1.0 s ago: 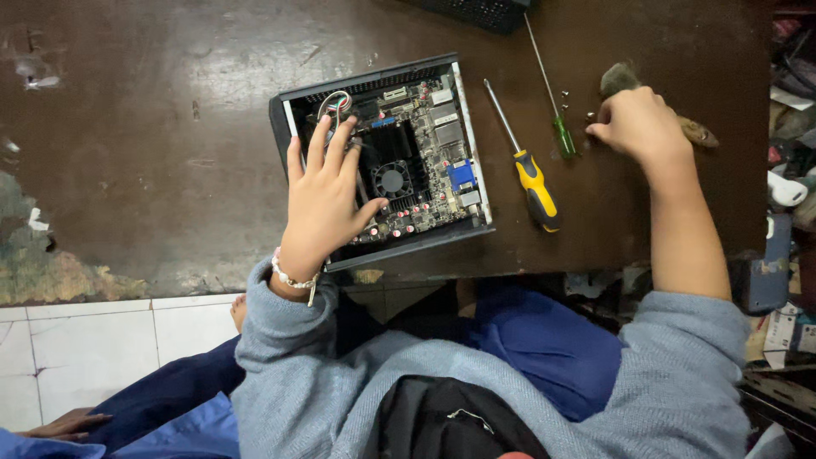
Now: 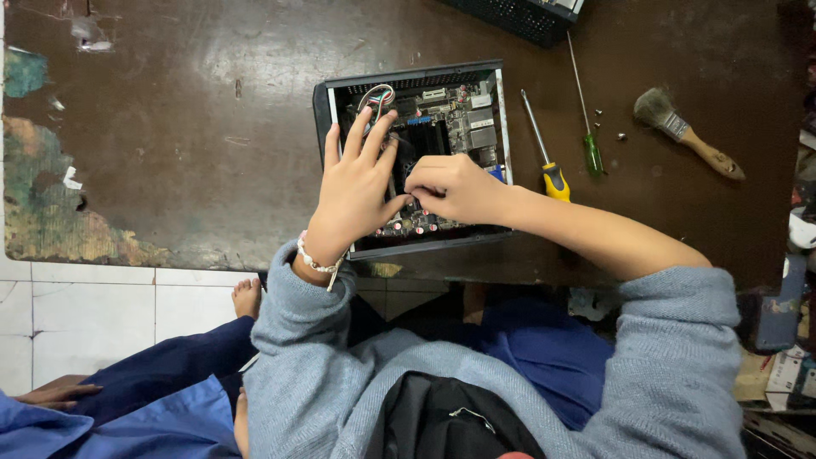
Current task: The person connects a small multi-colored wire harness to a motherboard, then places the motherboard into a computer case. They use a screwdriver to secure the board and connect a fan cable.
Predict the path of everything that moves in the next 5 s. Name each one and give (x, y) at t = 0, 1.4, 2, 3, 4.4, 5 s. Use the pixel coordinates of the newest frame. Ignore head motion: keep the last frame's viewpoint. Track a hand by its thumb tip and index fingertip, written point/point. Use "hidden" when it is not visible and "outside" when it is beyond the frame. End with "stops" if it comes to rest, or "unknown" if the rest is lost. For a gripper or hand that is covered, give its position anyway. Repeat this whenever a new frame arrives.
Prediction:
green-handled screwdriver: (589, 138) (589, 138) hidden (662, 93) (519, 110) (511, 114)
right hand: (416, 190)/(412, 194) (463, 185)/(436, 180) (535, 135)/(526, 127) (682, 100)/(696, 87) (535, 97)/(543, 76) (521, 103)/(531, 82)

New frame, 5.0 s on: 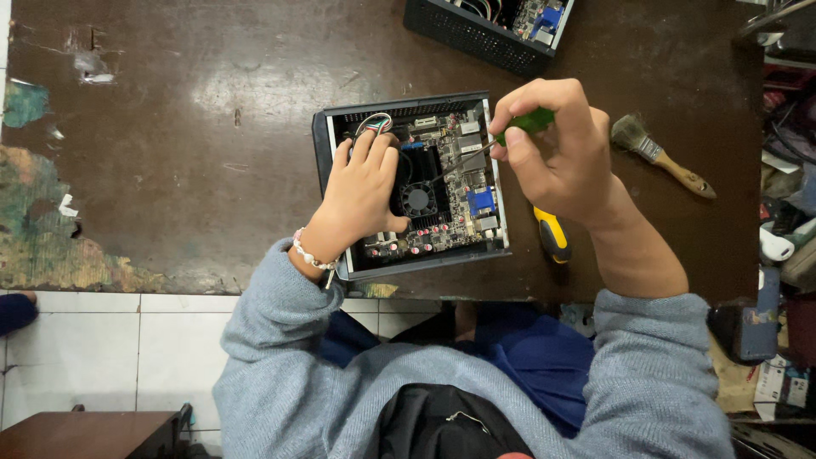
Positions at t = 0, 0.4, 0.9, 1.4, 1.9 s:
green-handled screwdriver: (502, 138) (468, 159) (460, 147) (458, 146) (464, 172)
right hand: (512, 128)/(521, 110) (497, 152)/(455, 136) (430, 164)/(412, 109) (421, 150)/(444, 134) (453, 142)/(451, 139)

